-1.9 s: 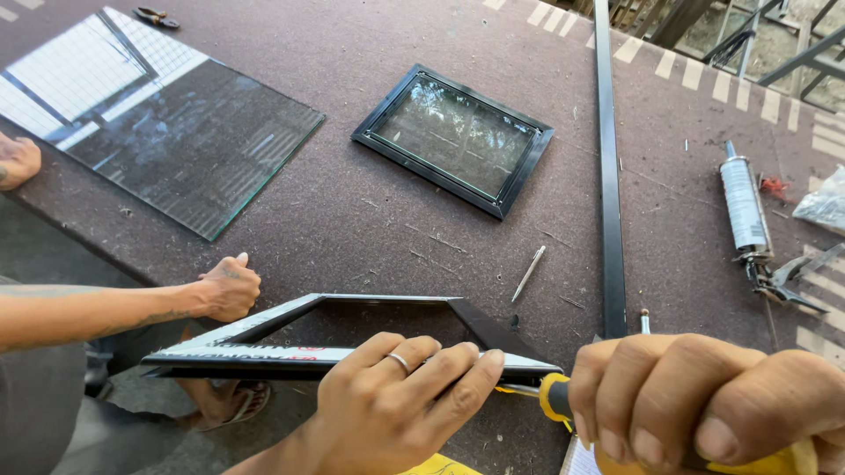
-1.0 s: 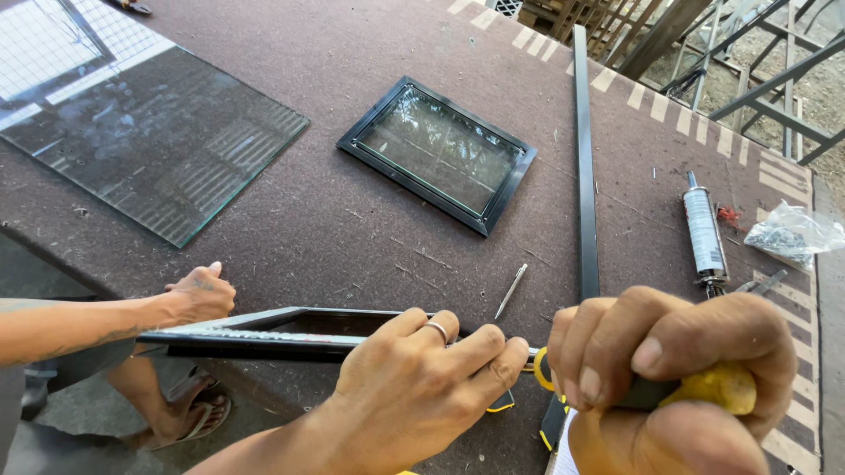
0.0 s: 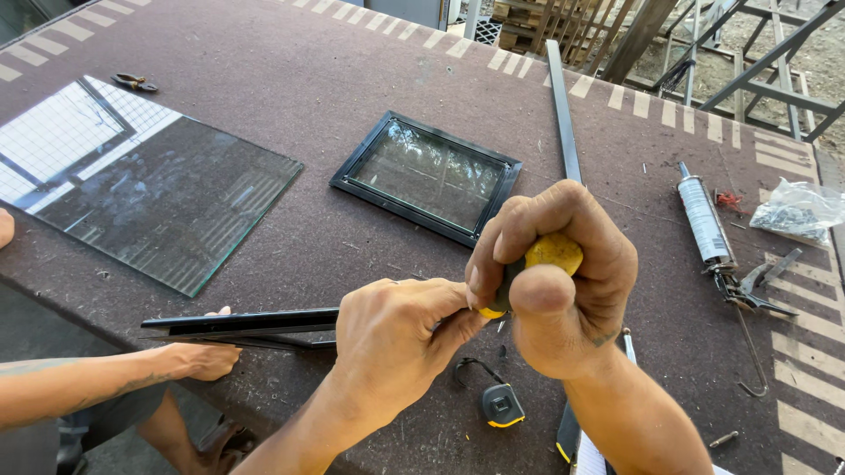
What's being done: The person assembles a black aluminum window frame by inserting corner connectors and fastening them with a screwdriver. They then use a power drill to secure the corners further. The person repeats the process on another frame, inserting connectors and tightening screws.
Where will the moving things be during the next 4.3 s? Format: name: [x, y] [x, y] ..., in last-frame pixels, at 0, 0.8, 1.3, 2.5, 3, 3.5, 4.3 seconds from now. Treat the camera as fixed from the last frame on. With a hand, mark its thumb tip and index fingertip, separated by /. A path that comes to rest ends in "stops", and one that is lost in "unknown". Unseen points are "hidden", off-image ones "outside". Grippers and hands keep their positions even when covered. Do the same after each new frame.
black aluminum frame without glass: [314, 326] [326, 325] [341, 378] [457, 396] [413, 372] [451, 381] [483, 373]
yellow and black screwdriver: [522, 274] [557, 293] [592, 379] outside [590, 399] [542, 374] [564, 384]
left hand: [490, 316]/[487, 301] [480, 308]/[471, 296] [422, 388]/[418, 381] outside [430, 427]/[414, 455] [373, 417]/[365, 397] [410, 418]/[402, 401]
right hand: [556, 306]/[522, 253] [426, 264]/[456, 265] [545, 385]/[549, 325] [495, 451]/[503, 424] [515, 382]/[520, 361] [561, 384]/[553, 342] [642, 367]/[643, 335]

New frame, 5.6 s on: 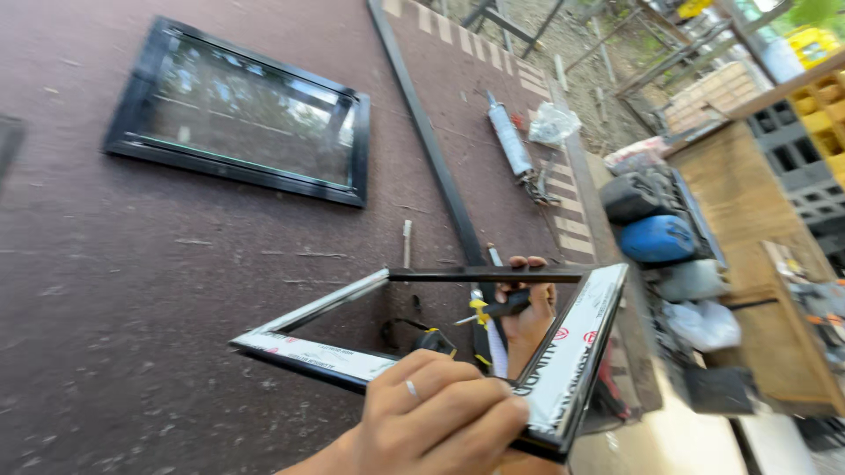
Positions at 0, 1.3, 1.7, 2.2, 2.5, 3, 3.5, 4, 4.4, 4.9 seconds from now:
black aluminum frame without glass: [456, 330] [460, 299] [461, 308] [455, 297] [455, 299] [452, 298] [447, 297] [446, 294] [431, 298] [411, 293]
yellow and black screwdriver: [504, 306] [402, 419] stops
small black connector piece: hidden hidden hidden hidden [499, 345] [524, 358] [519, 370] [504, 382] [503, 360] [548, 335]
left hand: [515, 422]/[515, 402] [267, 470]/[260, 402] [386, 414]/[369, 385] [426, 373]/[417, 350] [422, 373]/[410, 348] [426, 378]/[416, 350] [436, 369]/[424, 346] [430, 367]/[422, 344] [440, 373]/[440, 342] [482, 355]/[481, 333]
right hand: [544, 271]/[536, 249] [364, 411]/[369, 391] [428, 311]/[431, 297] [421, 305]/[426, 303] [499, 354]/[505, 327] [535, 383]/[537, 360] [541, 369]/[537, 352] [515, 393]/[530, 366] [503, 364]/[520, 344] [545, 332]/[561, 324]

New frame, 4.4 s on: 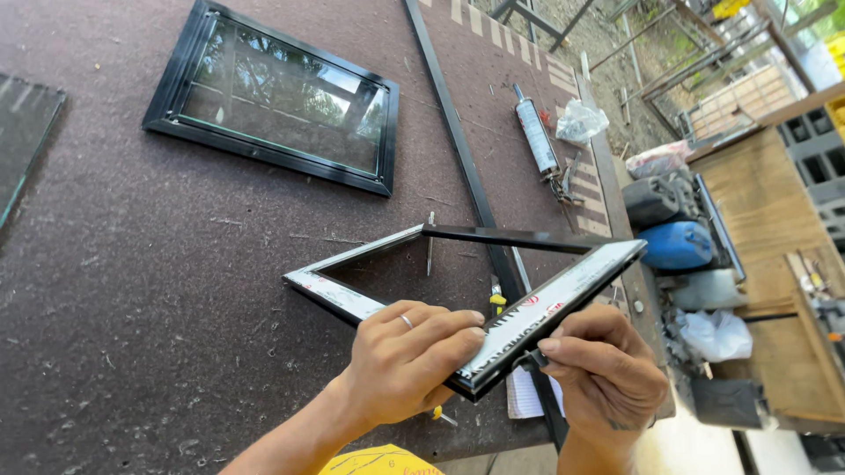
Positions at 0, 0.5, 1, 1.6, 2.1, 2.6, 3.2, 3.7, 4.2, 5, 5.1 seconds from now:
black aluminum frame without glass: [465, 290] [445, 284] [455, 280] [459, 285] [460, 270] [482, 262] [474, 253] [464, 247] [464, 244] [459, 226] [458, 228]
yellow and black screwdriver: [434, 412] [434, 412] [434, 412] [434, 412] hidden hidden [687, 367] [701, 316] [687, 289] [660, 288] [665, 277]
small black connector piece: [535, 356] [584, 334] hidden hidden hidden hidden hidden hidden hidden hidden hidden
left hand: [471, 366]/[473, 334] [515, 351]/[517, 328] [553, 346]/[556, 321] [580, 332]/[576, 320] [530, 316]/[526, 295] [482, 338]/[481, 295] [506, 336]/[530, 288] [505, 331]/[541, 285] [503, 320]/[530, 276] [498, 306]/[522, 260] [502, 308]/[525, 260]
right hand: [535, 361]/[554, 342] [580, 331]/[599, 324] [629, 331]/[640, 320] [674, 338]/[672, 317] [591, 318]/[630, 289] [431, 344]/[413, 338] [830, 371]/[747, 387] [838, 349]/[758, 300] [801, 304]/[810, 259] [766, 270]/[663, 284] [786, 251]/[671, 269]

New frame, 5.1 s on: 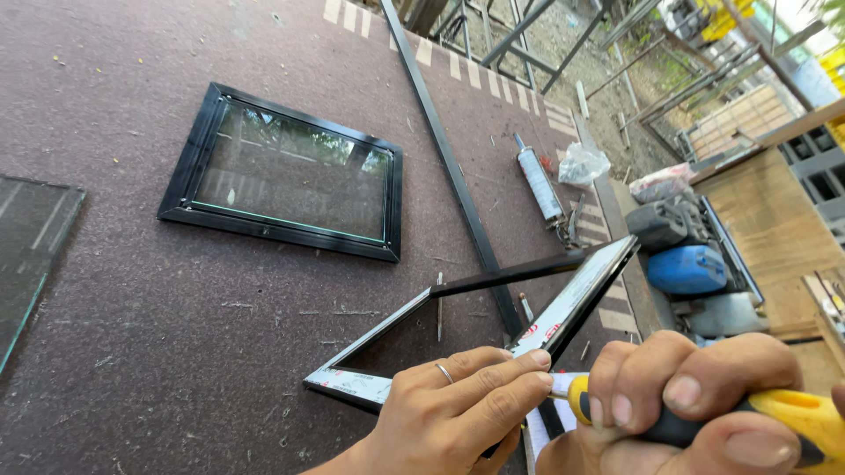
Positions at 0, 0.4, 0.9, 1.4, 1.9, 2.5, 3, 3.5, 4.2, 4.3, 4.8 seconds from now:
black aluminum frame without glass: [469, 332] [464, 338] [465, 335] [459, 326] [474, 379] [539, 311] [473, 338] [493, 351] [483, 351] [483, 351] [328, 225]
yellow and black screwdriver: [687, 412] [723, 434] [691, 413] [662, 391] [652, 355] [520, 269] [730, 401] [812, 415] [790, 414] [796, 417] [498, 427]
left hand: [519, 416]/[540, 375] [526, 413]/[544, 373] [520, 412]/[541, 375] [517, 408]/[536, 367] [539, 374]/[534, 316] [495, 325]/[499, 299] [480, 353]/[470, 303] [604, 411]/[611, 376] [599, 419]/[597, 393] [597, 417]/[591, 392] [153, 233]/[170, 232]
right hand: [814, 436]/[692, 403] outside/[729, 399] [795, 432]/[688, 401] [785, 403]/[725, 382] [740, 364]/[714, 282] [601, 259]/[562, 281] outside/[766, 311] outside outside outside [507, 387]/[503, 358]

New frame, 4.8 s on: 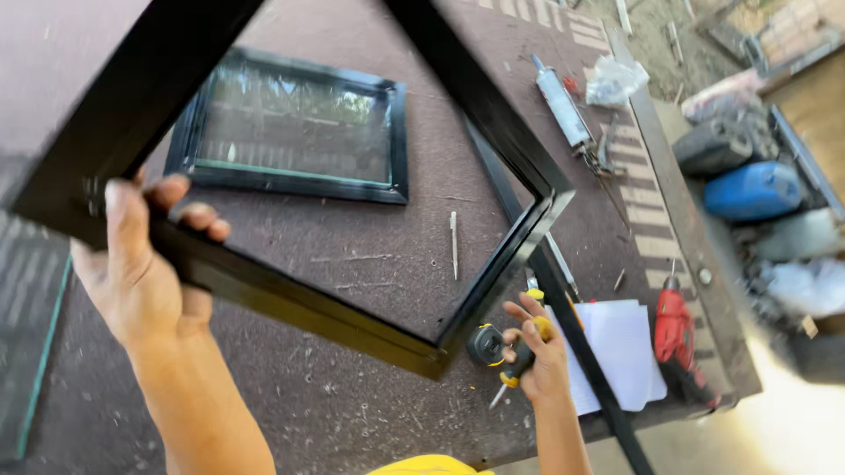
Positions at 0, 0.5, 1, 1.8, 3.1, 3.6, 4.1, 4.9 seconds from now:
black aluminum frame without glass: [310, 165] [406, 265] [400, 270] [372, 274] [356, 268] [377, 264] [432, 278] [455, 275]
yellow and black screwdriver: [520, 359] [496, 360] [492, 362] [476, 408] [482, 387] [491, 378] [487, 391] [485, 338]
left hand: [129, 185]/[150, 185] [231, 180]/[260, 183] [202, 178]/[234, 191] [133, 213]/[157, 214] [147, 227]/[152, 226] [204, 217]/[209, 215] [260, 224]/[284, 219] [423, 344]/[403, 319]
right hand: [527, 319]/[524, 292] [527, 342]/[509, 279] [539, 332]/[508, 284] [580, 353]/[515, 298] [563, 334]/[502, 290] [568, 333]/[514, 293] [583, 345]/[550, 299] [528, 300]/[501, 280]

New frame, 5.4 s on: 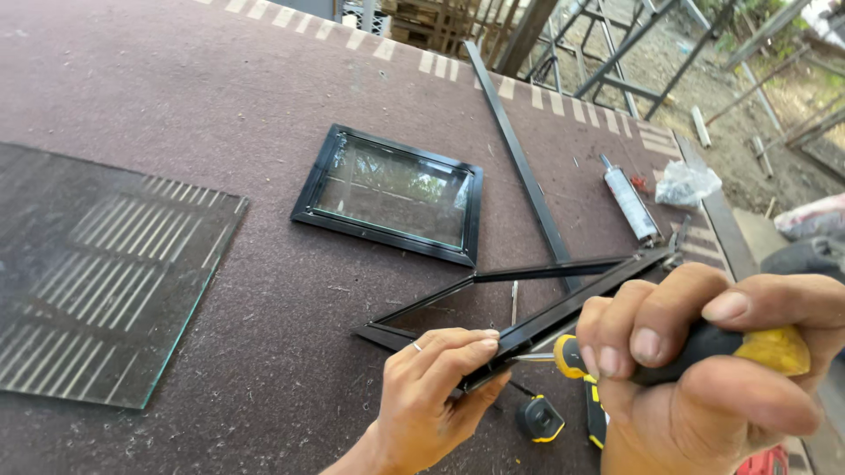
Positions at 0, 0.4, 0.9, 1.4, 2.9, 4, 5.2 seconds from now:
black aluminum frame without glass: [508, 310] [500, 305] [503, 256] [512, 239] [508, 218] [482, 244] [506, 301]
yellow and black screwdriver: [667, 354] [612, 322] [546, 211] [516, 178] [476, 156] [540, 195] [644, 362]
left hand: [504, 371]/[487, 347] [497, 354]/[487, 320] [481, 271]/[479, 242] [465, 244]/[460, 233] [451, 211]/[449, 197] [471, 252]/[430, 190] [511, 361]/[481, 332]
right hand: [773, 406]/[714, 319] [723, 373]/[634, 280] [581, 219]/[533, 178] [532, 170]/[496, 153] [398, 84]/[479, 141] [602, 123]/[555, 129] [827, 414]/[794, 380]

